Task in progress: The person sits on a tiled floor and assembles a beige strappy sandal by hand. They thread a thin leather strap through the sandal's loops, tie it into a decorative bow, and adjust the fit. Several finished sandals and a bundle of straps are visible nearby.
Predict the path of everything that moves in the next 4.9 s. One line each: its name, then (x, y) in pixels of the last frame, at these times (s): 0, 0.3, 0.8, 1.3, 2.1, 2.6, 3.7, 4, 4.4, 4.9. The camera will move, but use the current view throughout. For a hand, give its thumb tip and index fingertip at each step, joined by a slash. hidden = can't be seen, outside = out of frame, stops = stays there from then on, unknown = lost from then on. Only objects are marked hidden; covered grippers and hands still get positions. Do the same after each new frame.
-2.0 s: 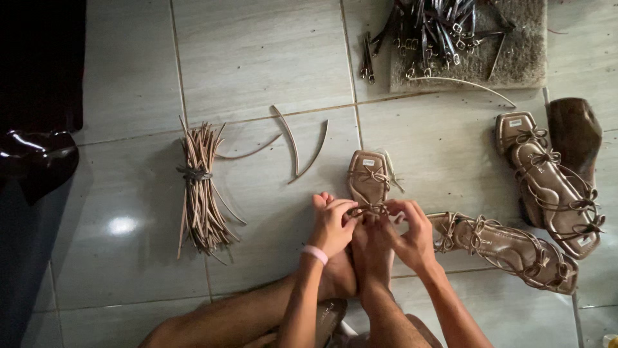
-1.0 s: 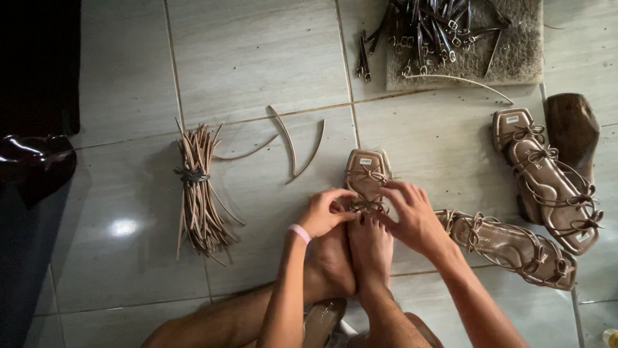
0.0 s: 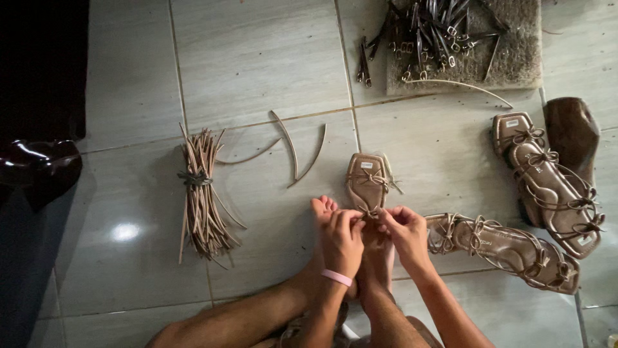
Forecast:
beige strappy sandal with bows: (368, 198) (370, 196) (371, 195) (372, 195) (374, 198) (384, 221) (436, 165) (478, 145) stops
beige strappy sandal: (307, 327) (307, 327) (307, 327) (307, 327) hidden hidden outside (307, 347) (295, 333) (295, 333)
thin beige leather strap: hidden hidden hidden hidden hidden hidden hidden hidden (241, 216) (282, 233)
left hand: (363, 220)/(358, 214) (359, 213)/(356, 202) (365, 220)/(360, 208) (363, 221)/(356, 200) (365, 216)/(356, 198) (346, 283)/(343, 263) outside/(300, 339) (287, 307)/(294, 302) (266, 221)/(253, 232) (288, 258)/(284, 256)
right hand: (381, 210)/(380, 214) (388, 213)/(383, 208) (384, 217)/(382, 207) (390, 212)/(389, 200) (399, 216)/(400, 204) (405, 243)/(409, 231) (459, 175)/(454, 170) (458, 189)/(478, 179) (353, 278)/(322, 262) (316, 277)/(309, 258)

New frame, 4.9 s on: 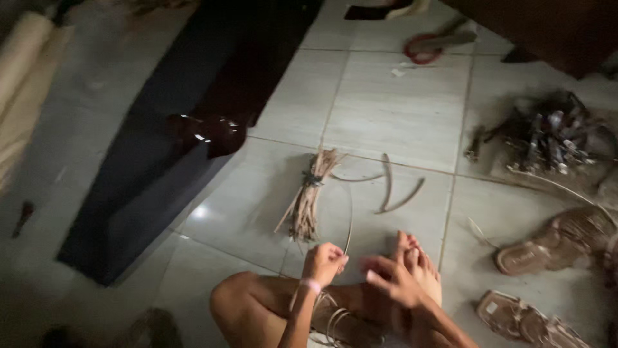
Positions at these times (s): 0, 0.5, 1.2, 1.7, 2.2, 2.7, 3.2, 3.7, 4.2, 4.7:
beige strappy sandal: (329, 317) (328, 317) (448, 242) (456, 214) (454, 246) (457, 247) (467, 248) (466, 249) (462, 249) (466, 246)
thin beige leather strap: (349, 237) (429, 251) (533, 269) outside (546, 263) (499, 238) (467, 224) (462, 225) (463, 224) (459, 245)
left hand: (345, 259)/(341, 256) (335, 309)/(327, 298) (441, 241)/(444, 237) (454, 214)/(460, 210) (446, 250)/(451, 246) (448, 268)/(452, 245) (439, 261)/(457, 258) (442, 265)/(455, 262) (441, 269)/(449, 266) (451, 271)/(456, 265)
right hand: (369, 278)/(367, 263) (416, 258)/(408, 254) (530, 268)/(524, 257) (580, 270)/(575, 260) (527, 260)/(525, 249) (493, 239)/(496, 230) (459, 237)/(465, 230) (456, 240)/(461, 233) (456, 239)/(461, 232) (457, 256)/(459, 245)

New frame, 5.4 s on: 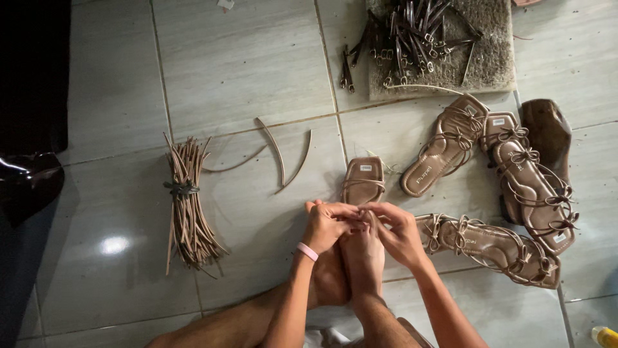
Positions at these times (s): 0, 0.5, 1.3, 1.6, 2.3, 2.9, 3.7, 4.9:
thin beige leather strap: (360, 211) (366, 217) (376, 234) (382, 237) (377, 238) (350, 230) stops
right hand: (368, 217)/(363, 207) (381, 218)/(370, 219) (369, 225)/(366, 210) (372, 224)/(367, 217) (399, 279)/(396, 275) (340, 257)/(331, 240) (372, 227)/(377, 210) (362, 221)/(362, 210)

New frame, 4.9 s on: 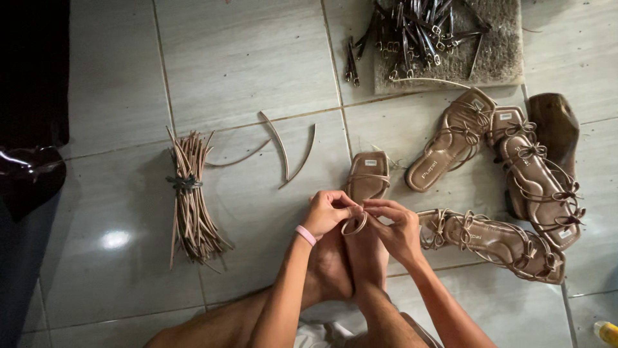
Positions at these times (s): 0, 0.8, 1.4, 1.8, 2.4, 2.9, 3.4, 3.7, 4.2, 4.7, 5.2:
thin beige leather strap: (355, 224) (382, 234) (366, 220) (371, 223) stops
left hand: (358, 209)/(355, 209) (362, 213)/(359, 212) (361, 208)/(356, 211) (366, 210)/(359, 212) (363, 238)/(366, 207) (365, 228)/(363, 219) stops
right hand: (366, 216)/(366, 206) (424, 260)/(424, 264) (375, 233)/(371, 217) (378, 233)/(373, 229) (378, 241)/(370, 230) (382, 239)/(369, 228) (383, 239)/(374, 233) (383, 240)/(374, 226) (382, 243)/(373, 228) (386, 245)/(375, 233) (378, 236)/(377, 225)

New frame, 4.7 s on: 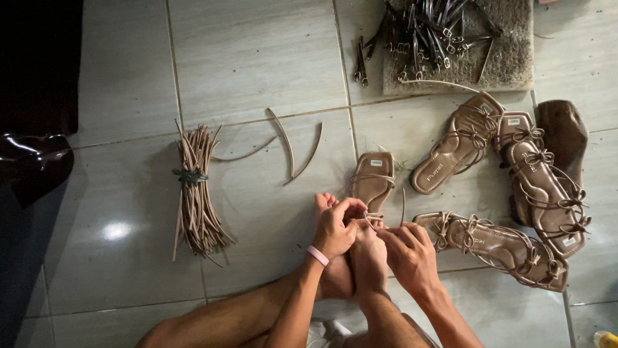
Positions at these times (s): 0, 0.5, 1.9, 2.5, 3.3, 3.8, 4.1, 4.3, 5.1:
left hand: (365, 222)/(364, 211) (364, 224)/(365, 213) (367, 225)/(365, 210) (365, 221)/(361, 210) (366, 225)/(363, 213) (359, 224)/(364, 215) (357, 218)/(358, 207) (356, 219)/(357, 213) (335, 249)/(334, 239)
right hand: (388, 241)/(378, 230) (380, 233)/(381, 222) (390, 231)/(390, 220) (390, 220)/(387, 212) (385, 222)/(379, 213) (380, 221)/(372, 214) (371, 222)/(366, 209) (367, 232)/(362, 211) (369, 226)/(371, 204)

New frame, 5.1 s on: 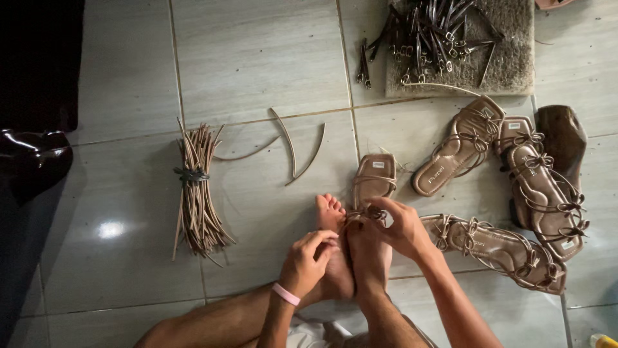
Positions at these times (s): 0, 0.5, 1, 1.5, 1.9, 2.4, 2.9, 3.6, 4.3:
beige strappy sandal: (373, 197) (364, 194) (354, 185) (372, 211) (365, 201) (362, 195) (365, 194) stops
thin beige leather strap: (372, 215) (370, 209) (376, 189) (384, 215) stops
left hand: (333, 244)/(332, 235) (366, 214)/(367, 193) (366, 201)/(361, 178) (387, 227)/(377, 206) (380, 214)/(371, 195) (379, 214)/(369, 191) (379, 213)/(372, 194) (382, 215)/(377, 196) (385, 217)/(383, 196)
right hand: (367, 222)/(369, 200) (372, 221)/(367, 203) (409, 202)/(407, 187) (397, 210)/(398, 202) (400, 208)/(397, 202) (403, 208)/(408, 198) (396, 210)/(395, 205) (394, 213)/(392, 205) (393, 212)/(390, 207)

